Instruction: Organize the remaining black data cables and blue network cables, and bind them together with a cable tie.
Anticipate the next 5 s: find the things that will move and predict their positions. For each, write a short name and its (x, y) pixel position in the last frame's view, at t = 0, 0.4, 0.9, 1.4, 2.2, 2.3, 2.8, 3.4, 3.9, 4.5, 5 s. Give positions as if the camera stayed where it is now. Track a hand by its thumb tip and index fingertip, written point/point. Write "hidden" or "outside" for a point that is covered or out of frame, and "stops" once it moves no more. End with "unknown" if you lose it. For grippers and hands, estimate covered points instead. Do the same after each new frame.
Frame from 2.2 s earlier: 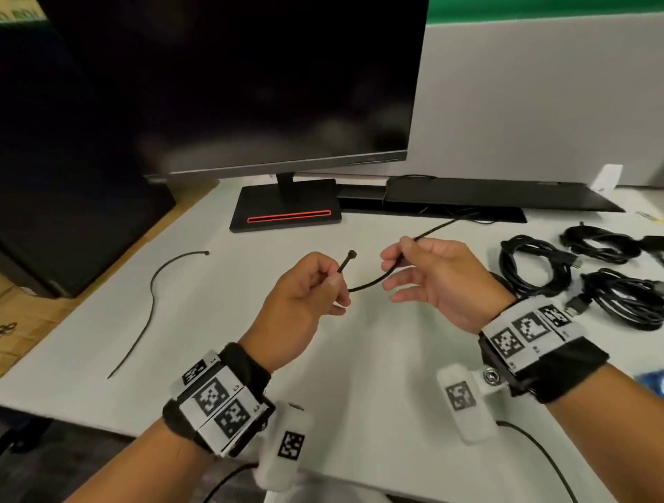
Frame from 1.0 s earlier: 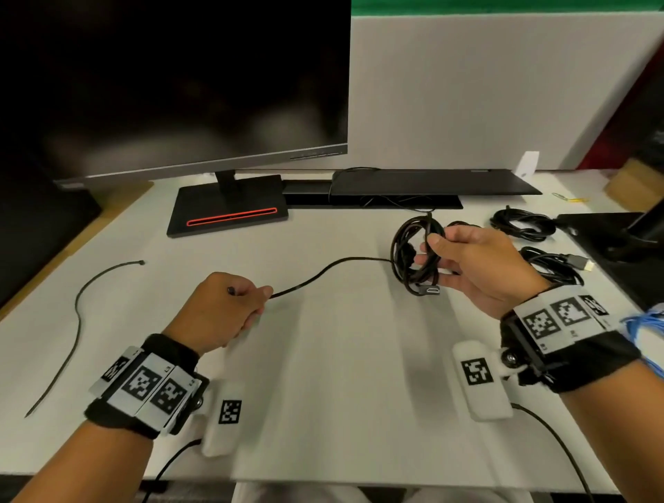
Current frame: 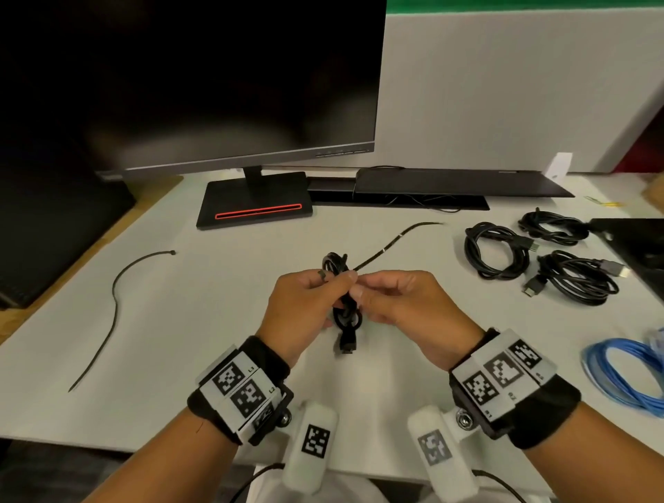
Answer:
black cable tie: (376, 256) (404, 256) (401, 266) (416, 242) (374, 238) (377, 241) (428, 241) (428, 253) (439, 276) (453, 263) (366, 229)
coiled black data cable: (342, 296) (353, 294) (367, 290) (348, 275) (305, 265) (309, 265) (345, 276) (353, 282) (363, 282) (372, 284) (300, 261)
coiled black data cable: (496, 250) (496, 250) (496, 250) (487, 247) (478, 225) (461, 232) (389, 269) (395, 260) (395, 269) (404, 274) (482, 261)
left hand: (352, 274)/(354, 289) (355, 276)/(363, 281) (367, 268)/(374, 280) (352, 256)/(358, 262) (314, 244)/(318, 257) (318, 244)/(321, 257) (355, 251)/(361, 261) (354, 244)/(363, 262) (380, 278)/(380, 275) (383, 284)/(386, 278) (313, 246)/(314, 247)
right hand: (352, 288)/(346, 283) (381, 262)/(372, 274) (398, 266)/(390, 274) (482, 279)/(478, 267) (487, 233)/(473, 225) (466, 243)/(453, 231) (375, 272)/(373, 260) (374, 280)/(395, 283) (376, 313)/(388, 302) (401, 276)/(392, 234) (463, 249)/(458, 251)

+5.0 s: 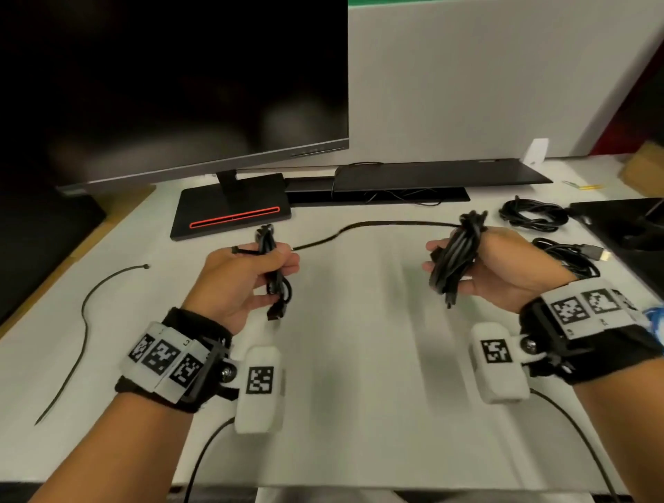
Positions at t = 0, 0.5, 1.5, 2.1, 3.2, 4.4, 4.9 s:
black cable tie: (342, 230) (330, 227) (384, 240) (440, 253) (403, 252) (432, 224) (456, 227)
coiled black data cable: (272, 270) (256, 266) (325, 283) (353, 287) (339, 254) (340, 261) (364, 271)
coiled black data cable: (458, 257) (427, 253) (341, 269) (371, 274) (363, 244) (359, 252) (378, 261)
coiled black data cable: (569, 258) (569, 258) (569, 258) (544, 266) (446, 248) (396, 251) (417, 260)
left hand: (288, 252)/(290, 252) (274, 247)/(274, 248) (343, 262)/(351, 266) (372, 274)/(376, 275) (370, 252)/(371, 255) (360, 247)/(360, 244) (387, 261)/(396, 265)
right hand: (442, 244)/(437, 246) (427, 252)/(438, 253) (348, 305)/(346, 294) (512, 273)/(524, 264) (430, 243)/(427, 230) (440, 273)/(427, 276) (403, 272)/(385, 274)

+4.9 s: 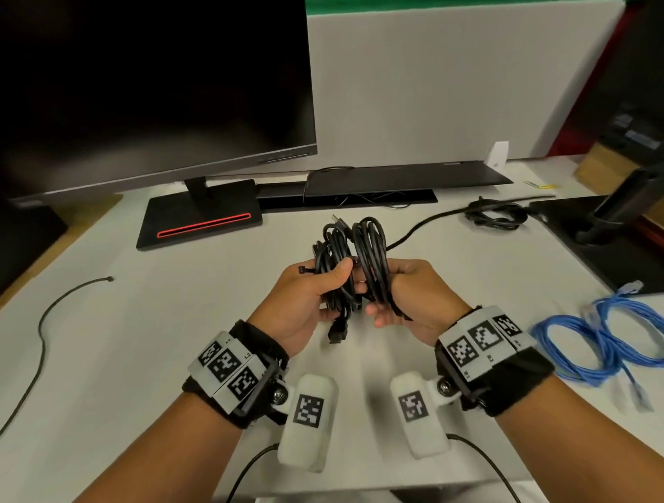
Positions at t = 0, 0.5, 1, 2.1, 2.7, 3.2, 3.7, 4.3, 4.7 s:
black cable tie: (415, 228) (421, 237) (424, 249) (351, 236) (432, 244) (457, 249) (459, 272) (439, 266) (426, 269)
coiled black data cable: (329, 275) (327, 275) (314, 270) (250, 260) (329, 276) (350, 276) (351, 268) (330, 261) (338, 267)
coiled black data cable: (342, 264) (343, 265) (332, 264) (270, 253) (348, 269) (370, 273) (374, 270) (351, 262) (361, 265)
coiled black data cable: (373, 262) (362, 265) (353, 268) (295, 256) (374, 275) (407, 287) (424, 291) (396, 279) (403, 281)
coiled black data cable: (496, 214) (496, 214) (496, 214) (459, 221) (397, 273) (416, 284) (420, 288) (398, 281) (406, 286)
coiled blue network cable: (575, 348) (575, 348) (575, 348) (575, 348) (575, 348) (575, 348) (560, 347) (546, 269) (464, 289)
left hand: (351, 264)/(360, 268) (364, 268)/(375, 269) (357, 272)/(355, 264) (302, 254)/(293, 252) (378, 270)/(379, 265) (413, 287)/(404, 270) (419, 293)/(403, 273) (396, 286)/(377, 265) (408, 291)/(391, 271)
right hand: (369, 275)/(352, 277) (372, 275)/(354, 287) (391, 274)/(381, 280) (475, 204)/(471, 212) (397, 270)/(404, 265) (410, 290)/(414, 277) (532, 352)/(543, 325) (542, 251)/(551, 239) (454, 266)/(466, 251)

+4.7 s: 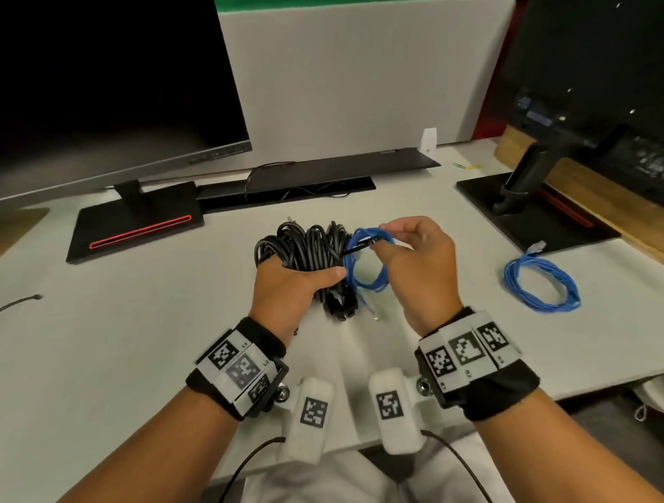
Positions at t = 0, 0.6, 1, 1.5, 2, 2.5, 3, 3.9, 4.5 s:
black cable tie: (355, 249) (348, 244) (341, 258) (387, 224) (419, 241) (374, 240) (379, 245) (398, 239) (407, 221)
coiled black data cable: (272, 256) (254, 249) (261, 252) (283, 260) (267, 258) (270, 252) (274, 250) (294, 261) (310, 259)
coiled black data cable: (295, 252) (280, 245) (287, 247) (301, 256) (289, 254) (290, 248) (294, 247) (313, 257) (328, 261)
coiled black data cable: (316, 257) (303, 253) (311, 256) (319, 261) (311, 259) (311, 254) (314, 253) (333, 264) (344, 262)
coiled black data cable: (337, 267) (321, 261) (329, 263) (336, 263) (332, 279) (332, 278) (335, 278) (353, 271) (361, 261)
coiled blue network cable: (368, 258) (405, 244) (352, 260) (343, 242) (334, 246) (346, 240) (352, 243) (358, 246) (372, 253)
coiled blue network cable: (542, 283) (542, 283) (542, 283) (542, 283) (542, 283) (514, 280) (450, 234) (371, 253) (385, 256)
left hand: (340, 271)/(325, 255) (336, 267)/(310, 251) (344, 269)/(321, 253) (348, 260)/(342, 258) (338, 271)/(323, 265) (339, 260)/(320, 258) (340, 264)/(319, 255) (347, 248)/(345, 254) (334, 254)/(340, 277)
right hand: (378, 243)/(386, 228) (402, 227)/(411, 206) (355, 253)/(342, 221) (350, 270)/(353, 208) (357, 269)/(336, 225) (513, 301)/(519, 279) (462, 229)/(469, 213) (369, 243)/(378, 245) (387, 234)/(389, 241)

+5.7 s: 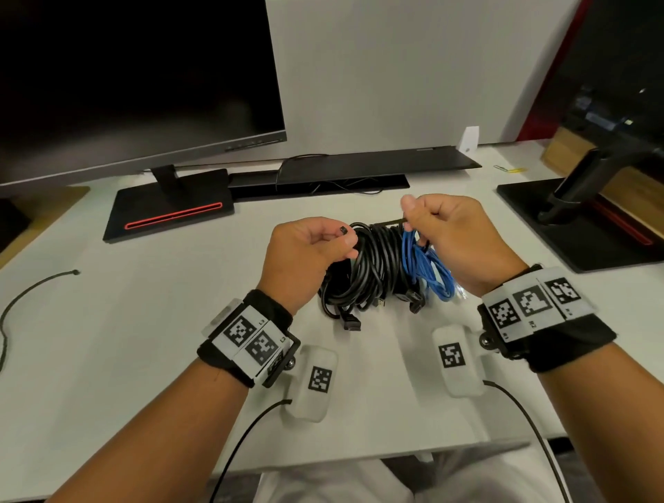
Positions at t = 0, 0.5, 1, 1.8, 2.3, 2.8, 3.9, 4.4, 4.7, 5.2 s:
black cable tie: (386, 223) (368, 227) (369, 227) (369, 234) (365, 230) (364, 223) (338, 222) (343, 218) (339, 222) (353, 234)
coiled black data cable: (340, 282) (342, 282) (343, 283) (348, 286) (344, 284) (342, 276) (328, 259) (335, 250) (333, 248) (366, 238)
coiled black data cable: (361, 270) (362, 271) (363, 273) (366, 277) (363, 277) (361, 268) (341, 250) (347, 241) (344, 240) (373, 231)
coiled black data cable: (379, 264) (380, 266) (380, 267) (383, 272) (381, 274) (379, 263) (353, 246) (359, 236) (356, 233) (381, 226)
coiled black data cable: (396, 263) (396, 265) (397, 266) (401, 272) (400, 275) (400, 266) (369, 244) (373, 234) (369, 231) (390, 224)
coiled blue network cable: (418, 262) (417, 267) (416, 267) (419, 278) (431, 290) (421, 263) (390, 232) (395, 219) (396, 217) (410, 209)
coiled blue network cable: (434, 270) (430, 277) (431, 277) (431, 287) (439, 293) (430, 273) (402, 227) (406, 211) (407, 208) (420, 201)
left hand: (349, 239)/(352, 234) (352, 237)/(363, 218) (353, 237)/(362, 216) (362, 239)/(369, 222) (352, 235)/(359, 239) (328, 210)/(331, 216) (297, 198)/(331, 221) (303, 193)/(321, 222) (302, 189)/(322, 222) (330, 206)/(348, 233)
right hand: (403, 193)/(400, 231) (381, 211)/(383, 223) (382, 211)/(385, 225) (373, 219)/(372, 232) (359, 235)/(357, 225) (386, 234)/(382, 230) (398, 232)/(421, 206) (381, 241)/(341, 234) (389, 222)/(339, 223) (398, 230)/(386, 226)

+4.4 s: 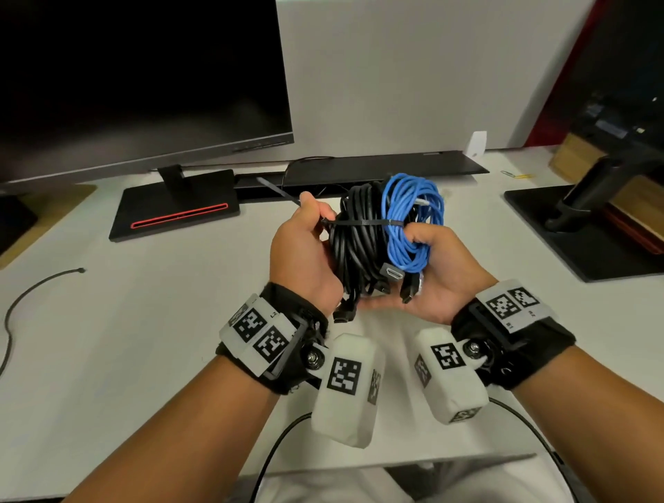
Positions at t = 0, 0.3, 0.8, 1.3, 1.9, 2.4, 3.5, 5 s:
black cable tie: (351, 222) (347, 226) (360, 238) (342, 206) (351, 212) (301, 219) (240, 272) (240, 272)
black cable tie: (8, 327) (8, 327) (8, 327) (8, 327) (8, 327) (8, 327) (8, 327) (51, 376)
coiled black data cable: (342, 254) (340, 253) (373, 242) (377, 253) (375, 273) (349, 283) (359, 291) (315, 283)
coiled black data cable: (354, 246) (351, 244) (380, 236) (383, 248) (378, 267) (351, 277) (357, 284) (314, 275)
coiled black data cable: (366, 241) (363, 238) (388, 231) (390, 244) (381, 261) (353, 271) (353, 277) (311, 268)
coiled black data cable: (381, 239) (376, 236) (397, 229) (398, 239) (384, 254) (354, 264) (349, 269) (307, 260)
coiled blue network cable: (404, 224) (403, 222) (417, 214) (403, 221) (375, 236) (342, 252) (329, 256) (277, 244)
coiled blue network cable: (417, 218) (420, 215) (431, 207) (414, 214) (384, 231) (349, 246) (333, 247) (285, 234)
left hand: (311, 196)/(328, 226) (310, 192)/(330, 226) (338, 210)/(355, 237) (348, 210)/(360, 248) (347, 221)/(344, 257) (312, 225)/(311, 257) (266, 242)/(269, 262) (123, 210)/(123, 210)
right hand: (388, 247)/(348, 238) (398, 228)/(346, 228) (405, 235)/(393, 231) (402, 241)/(399, 241) (387, 229)/(349, 177) (365, 240)/(355, 201) (321, 236)/(338, 230) (279, 224)/(312, 214)

